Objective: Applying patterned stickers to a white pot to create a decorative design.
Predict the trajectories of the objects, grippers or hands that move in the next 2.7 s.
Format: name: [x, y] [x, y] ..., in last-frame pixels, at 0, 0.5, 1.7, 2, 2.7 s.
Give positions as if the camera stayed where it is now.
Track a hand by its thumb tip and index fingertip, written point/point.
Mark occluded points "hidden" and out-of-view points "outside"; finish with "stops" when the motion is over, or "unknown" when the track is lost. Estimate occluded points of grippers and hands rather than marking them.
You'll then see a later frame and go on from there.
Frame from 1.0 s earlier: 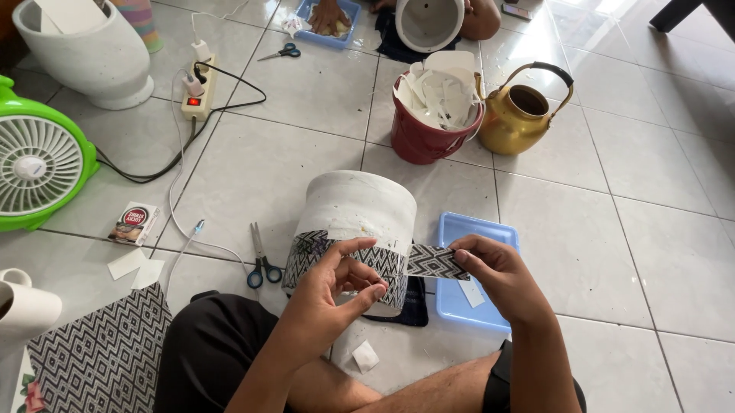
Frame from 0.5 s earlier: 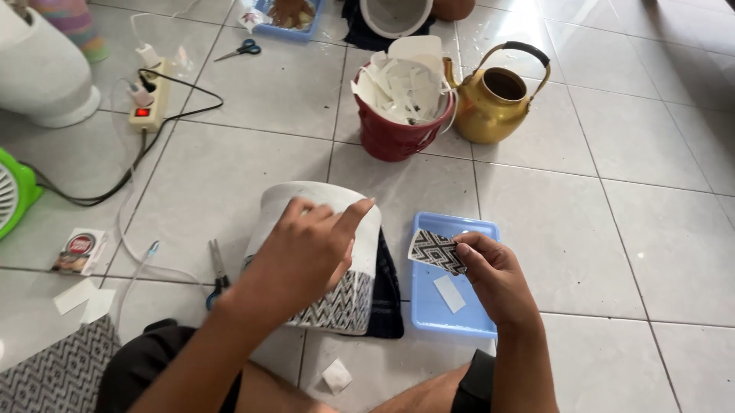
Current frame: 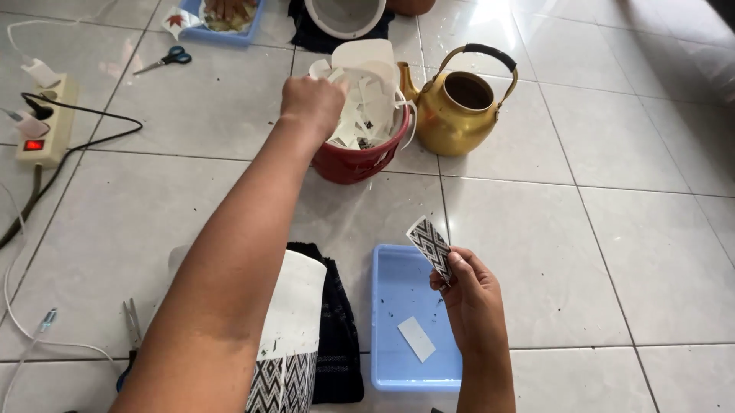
black-and-white patterned sticker piece: [432, 247] [397, 251] [393, 254] [393, 254] [342, 342]
left hand: [312, 106]/[339, 93] [327, 140]/[322, 72] [279, 117]/[279, 61] [307, 118]/[302, 84] [320, 347]/[314, 270]
right hand: [454, 255]/[443, 256] [422, 258]/[410, 258] [419, 259]/[405, 259] [418, 259]/[405, 260] [367, 329]/[360, 337]

